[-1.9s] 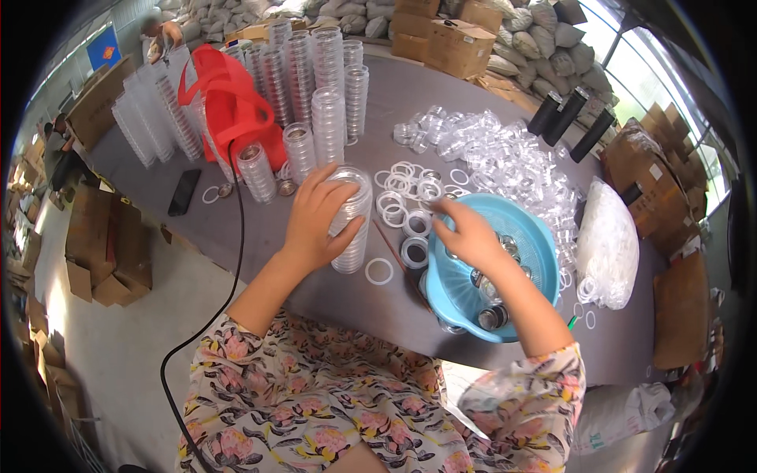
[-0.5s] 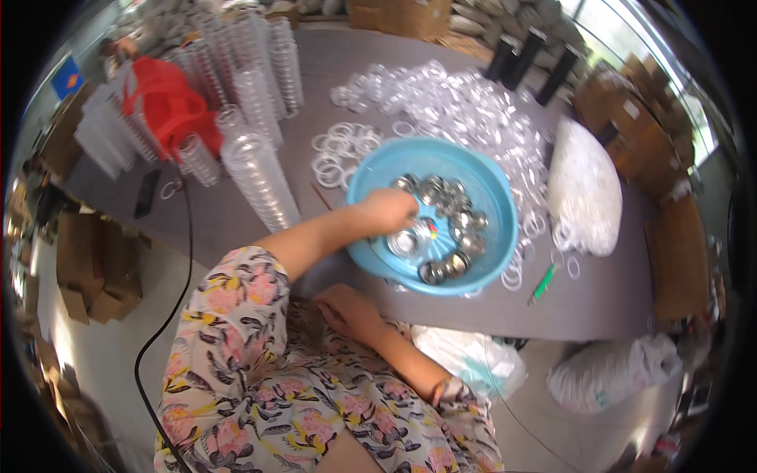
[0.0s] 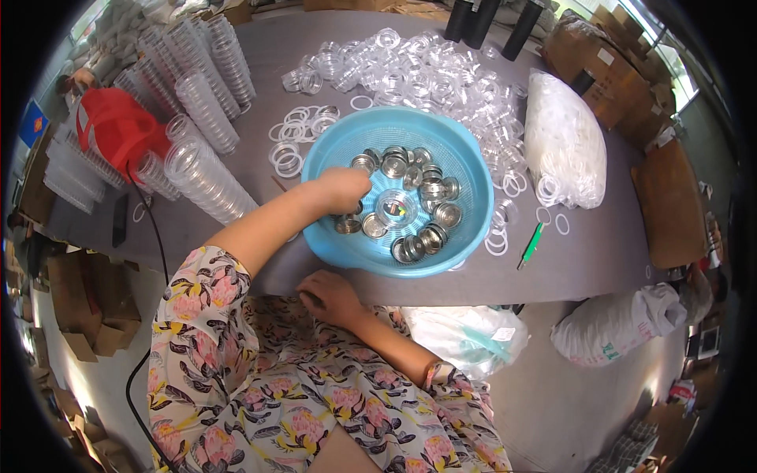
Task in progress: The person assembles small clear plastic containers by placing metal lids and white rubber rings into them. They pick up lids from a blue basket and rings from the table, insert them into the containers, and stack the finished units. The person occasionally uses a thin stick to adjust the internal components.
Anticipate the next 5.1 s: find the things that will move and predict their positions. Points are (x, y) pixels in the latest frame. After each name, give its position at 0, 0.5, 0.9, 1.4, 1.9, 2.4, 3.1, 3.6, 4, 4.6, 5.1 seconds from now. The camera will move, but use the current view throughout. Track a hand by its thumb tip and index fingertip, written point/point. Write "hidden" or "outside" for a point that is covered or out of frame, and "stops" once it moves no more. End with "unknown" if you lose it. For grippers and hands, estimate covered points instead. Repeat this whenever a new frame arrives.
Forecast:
round metal lid: hidden hidden hidden (356, 181) (316, 174) (190, 152) (127, 176) (196, 228) stops
round metal lid: hidden hidden hidden hidden (329, 206) (329, 206) (329, 206) (329, 206) (269, 182) (182, 148) (200, 165)
small clear plastic container: (188, 162) (188, 162) (188, 162) (188, 162) (188, 162) (193, 156) (130, 176) (198, 231) stops
left hand: (351, 209)/(358, 198) (346, 216)/(351, 217) (352, 225)/(354, 225) (347, 227)/(348, 226) (303, 209)/(312, 192) (185, 184)/(188, 167) (114, 188)/(123, 181) (205, 255)/(200, 247) (342, 227)/(344, 219) (180, 173)/(180, 163) (196, 193)/(197, 177)
right hand: (306, 297)/(303, 291) (305, 298)/(301, 292) (306, 298)/(304, 293) (306, 296)/(303, 289) (309, 294)/(302, 284) (217, 218)/(233, 162) (193, 198)/(219, 142) (275, 312)/(266, 297) (287, 298)/(290, 294) (286, 298)/(288, 297) (254, 260)/(253, 229)

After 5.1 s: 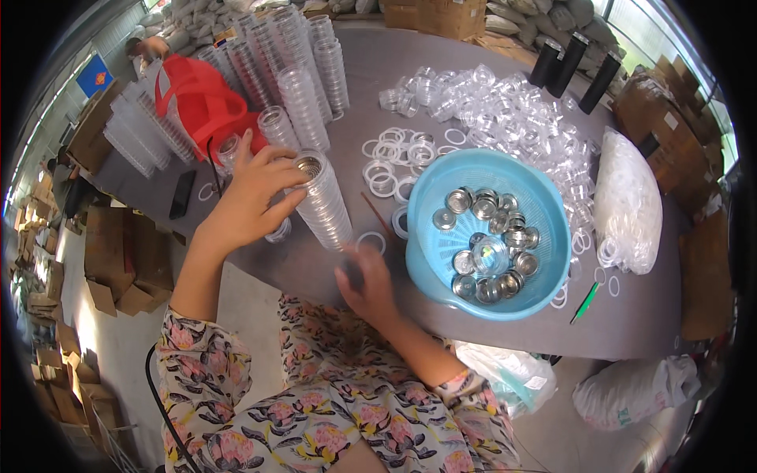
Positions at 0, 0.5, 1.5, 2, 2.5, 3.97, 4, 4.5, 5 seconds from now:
round metal lid: (307, 167) (242, 171) (271, 222) hidden hidden hidden hidden hidden hidden
round metal lid: (465, 261) (465, 261) (368, 198) (304, 159) (310, 174) (267, 218) (267, 218) hidden hidden
round metal lid: (464, 286) (464, 286) (464, 286) (464, 286) (464, 286) hidden hidden (341, 161) (311, 182)
small clear plastic container: (309, 169) (243, 171) (273, 223) (273, 223) (273, 223) (273, 223) (273, 223) hidden hidden
small clear plastic container: hidden (314, 180) (302, 180) (302, 180) (311, 177) (268, 218) (268, 218) hidden hidden
left hand: (300, 194)/(302, 178) (233, 184)/(235, 176) (445, 261)/(452, 262) (299, 183)/(302, 172) (302, 203)/(305, 192) (439, 282)/(440, 274) (437, 279)/(438, 273) (331, 186)/(337, 172) (305, 209)/(310, 194)
right hand: (337, 272)/(345, 243) (301, 212)/(333, 164) (338, 293)/(340, 271) (339, 293)/(340, 271) (316, 242)/(347, 198) (346, 297)/(347, 283) (346, 296)/(347, 283) (348, 296)/(348, 288) (326, 250)/(347, 211)

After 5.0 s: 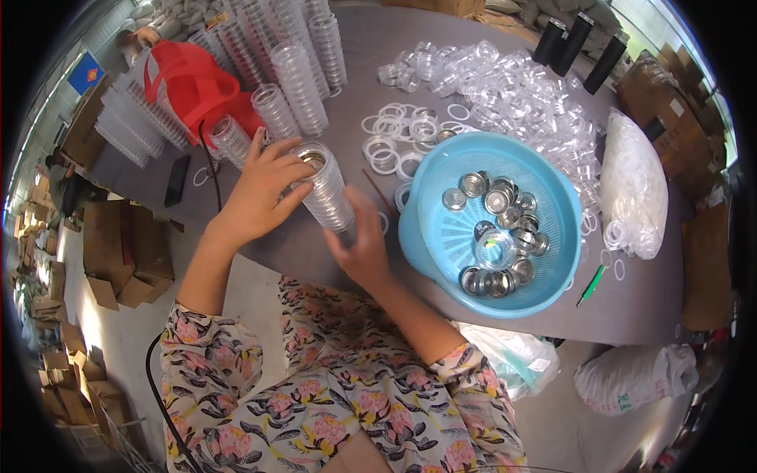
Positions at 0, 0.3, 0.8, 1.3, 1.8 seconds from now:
stack of clear plastic containers: (325, 192) (309, 180) (322, 187) (316, 184) (316, 184)
round metal lid: (311, 160) (298, 160) (261, 194) stops
small clear plastic container: (312, 162) (301, 162) (262, 196) stops
left hand: (305, 189)/(311, 172) (292, 179)/(297, 168) (262, 211)/(262, 202) (452, 245)/(462, 235) (446, 206)/(455, 203)
right hand: (327, 231)/(350, 190) (293, 206)/(324, 149) (314, 211)/(349, 165) (347, 277)/(346, 268) (346, 276)/(347, 271)

